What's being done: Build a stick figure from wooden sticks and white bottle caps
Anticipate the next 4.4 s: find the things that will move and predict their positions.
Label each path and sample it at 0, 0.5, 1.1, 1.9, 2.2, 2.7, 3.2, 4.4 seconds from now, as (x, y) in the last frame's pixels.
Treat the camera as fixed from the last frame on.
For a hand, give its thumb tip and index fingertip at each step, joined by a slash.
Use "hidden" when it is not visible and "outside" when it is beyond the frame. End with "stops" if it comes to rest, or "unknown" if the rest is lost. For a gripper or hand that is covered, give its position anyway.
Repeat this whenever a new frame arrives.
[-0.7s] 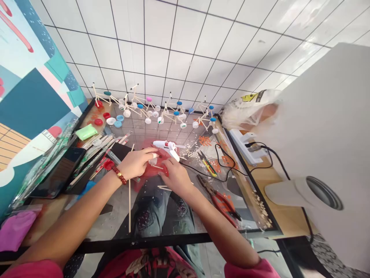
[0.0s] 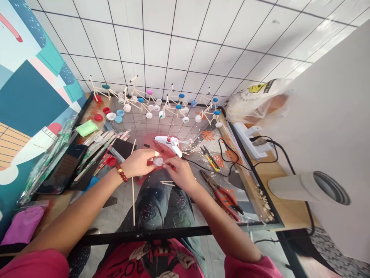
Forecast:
left hand: (155, 164)/(161, 159) (154, 170)/(155, 163) (156, 166)/(156, 161) (157, 168)/(157, 163) (158, 167)/(157, 162) (158, 167)/(157, 164) (159, 171)/(154, 157) (112, 145)/(116, 137)
right hand: (165, 166)/(162, 166) (167, 168)/(164, 169) (167, 166)/(164, 168) (167, 166)/(165, 168) (167, 166)/(165, 168) (167, 166)/(164, 167) (168, 166)/(165, 164) (185, 162)/(179, 158)

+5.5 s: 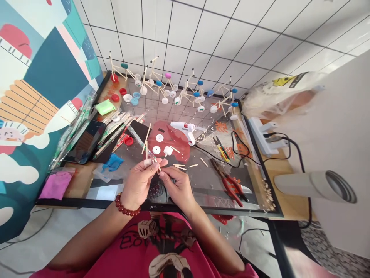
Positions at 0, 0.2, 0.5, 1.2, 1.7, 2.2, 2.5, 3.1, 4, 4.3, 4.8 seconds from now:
short wooden stick: (158, 166) (161, 165) (160, 165) (165, 162) (169, 174) (169, 170) (169, 171) (173, 174) (176, 171) (172, 170) (165, 168)
short wooden stick: hidden hidden (163, 166) (167, 162) (171, 175) (171, 171) (170, 172) (175, 174) (178, 172) (174, 170) (168, 168)
left hand: (161, 164)/(159, 161) (165, 163)/(165, 161) (165, 157)/(165, 157) (174, 159)/(172, 160) (175, 167)/(177, 165) (174, 171)/(173, 176) (175, 171)/(174, 175) (172, 171)/(176, 176) (181, 176)/(180, 178) (184, 178)/(183, 181) (175, 166)/(173, 169)
right hand: (161, 173)/(157, 176) (162, 171)/(160, 177) (162, 172)/(168, 170) (165, 170)/(176, 158) (173, 164)/(172, 170) (174, 163)/(169, 161) (172, 164)/(167, 162) (176, 189)/(166, 192) (180, 173)/(176, 168) (172, 170)/(172, 173) (223, 183)/(230, 185)

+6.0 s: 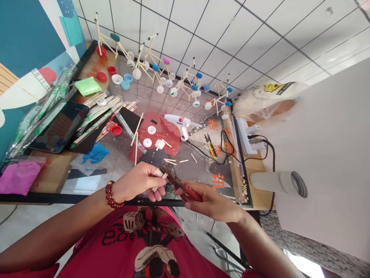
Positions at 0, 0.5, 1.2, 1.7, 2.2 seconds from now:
red-handled pliers: (181, 186) (181, 183) (183, 174) (205, 171) (207, 172)
short wooden stick: (161, 179) (163, 174) (162, 173) (154, 158) (153, 159)
short wooden stick: (164, 178) (165, 174) (165, 172) (157, 158) (155, 159)
left hand: (172, 182)/(163, 191) (173, 180)/(165, 189) (173, 168)/(167, 177) (164, 160)/(163, 156) (161, 154)/(159, 157)
right hand: (185, 204)/(175, 196) (180, 198)/(175, 184) (185, 182)/(184, 180) (201, 179)/(208, 174) (201, 179)/(211, 173)

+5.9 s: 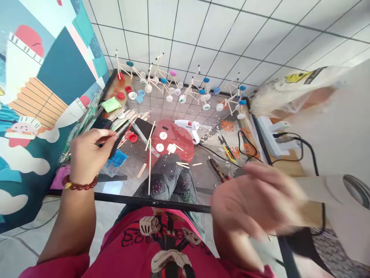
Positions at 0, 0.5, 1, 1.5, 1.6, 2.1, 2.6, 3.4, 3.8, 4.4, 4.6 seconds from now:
red-handled pliers: (220, 172) (220, 172) (220, 172) (220, 172) (220, 172) (220, 172) (220, 172) (220, 172) (220, 172) (233, 178) (262, 193)
medium-length wooden stick: (150, 135) (151, 134) (150, 126) (184, 195) (179, 191) (143, 185) (135, 179) (139, 160) (158, 183) (138, 164) (146, 172)
left hand: (119, 138)/(117, 135) (149, 148)/(140, 152) (142, 146)/(141, 149) (166, 196)/(165, 200) (161, 184)/(160, 185) (142, 160)/(143, 160) (133, 157)/(135, 157) (139, 164)/(140, 160) (165, 169)/(167, 166) (139, 154)/(142, 150) (148, 163)/(153, 159)
right hand: (227, 181)/(219, 161) (205, 159)/(200, 156) (194, 160)/(191, 158) (204, 201)/(204, 202) (194, 206)/(195, 207) (189, 170)/(187, 171) (189, 168)/(185, 166) (201, 171)/(198, 171) (211, 174)/(211, 172) (236, 192)/(237, 200) (255, 225)/(248, 231)

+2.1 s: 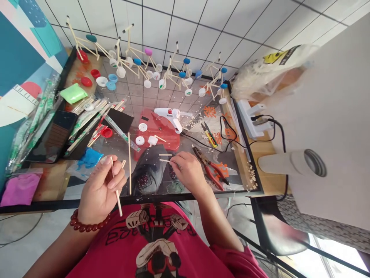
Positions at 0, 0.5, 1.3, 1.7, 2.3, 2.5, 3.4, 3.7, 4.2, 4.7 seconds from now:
red-handled pliers: (210, 168) (210, 168) (210, 168) (210, 168) (214, 166) (241, 184) (207, 183) (205, 193) (201, 192) (175, 195)
medium-length wooden stick: (116, 188) (106, 182) (108, 159) (132, 183) (106, 164) (114, 174) (143, 182) (165, 206) (156, 202) (146, 193)
left hand: (114, 159)/(116, 159) (103, 156)/(106, 156) (111, 164)/(113, 158) (141, 167)/(145, 162) (108, 153)/(113, 147) (119, 163)/(126, 157) (147, 180)/(153, 187) (177, 217)/(166, 218) (172, 215)/(163, 211) (158, 186)/(163, 197)
right hand: (172, 161)/(170, 162) (172, 159)/(168, 158) (184, 161)/(181, 161) (193, 164)/(194, 161) (218, 177)/(218, 184) (233, 209)/(227, 213) (192, 212)/(200, 199) (177, 219)/(192, 228) (185, 229)/(194, 236) (191, 219)/(174, 216)

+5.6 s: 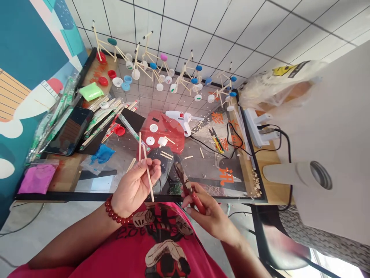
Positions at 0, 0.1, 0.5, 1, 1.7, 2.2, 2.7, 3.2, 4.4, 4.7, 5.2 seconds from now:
red-handled pliers: (188, 188) (184, 183) (189, 170) (187, 178) (176, 191) (176, 190) (174, 191) (175, 188) (170, 177) (168, 170) (169, 166)
medium-length wooden stick: (148, 172) (149, 170) (148, 183) (150, 190) (160, 181) (164, 178) (162, 179) (163, 177) (157, 170) (154, 160) (154, 153)
left hand: (149, 163)/(150, 164) (148, 159)/(149, 159) (136, 157)/(153, 186) (163, 179)/(166, 180) (163, 177)/(158, 190) (167, 180)/(160, 191) (164, 182)/(157, 194) (166, 179)/(160, 194) (165, 170)/(164, 170) (163, 156)/(160, 162) (161, 151)/(159, 158)
right hand: (186, 209)/(183, 210) (174, 204)/(174, 202) (176, 187)/(177, 192) (182, 198)/(175, 183) (180, 206)/(168, 197) (180, 204)/(170, 197) (181, 204)/(172, 201) (181, 198)/(179, 181) (179, 192)/(175, 185) (174, 179)/(172, 173) (175, 174)/(175, 168)

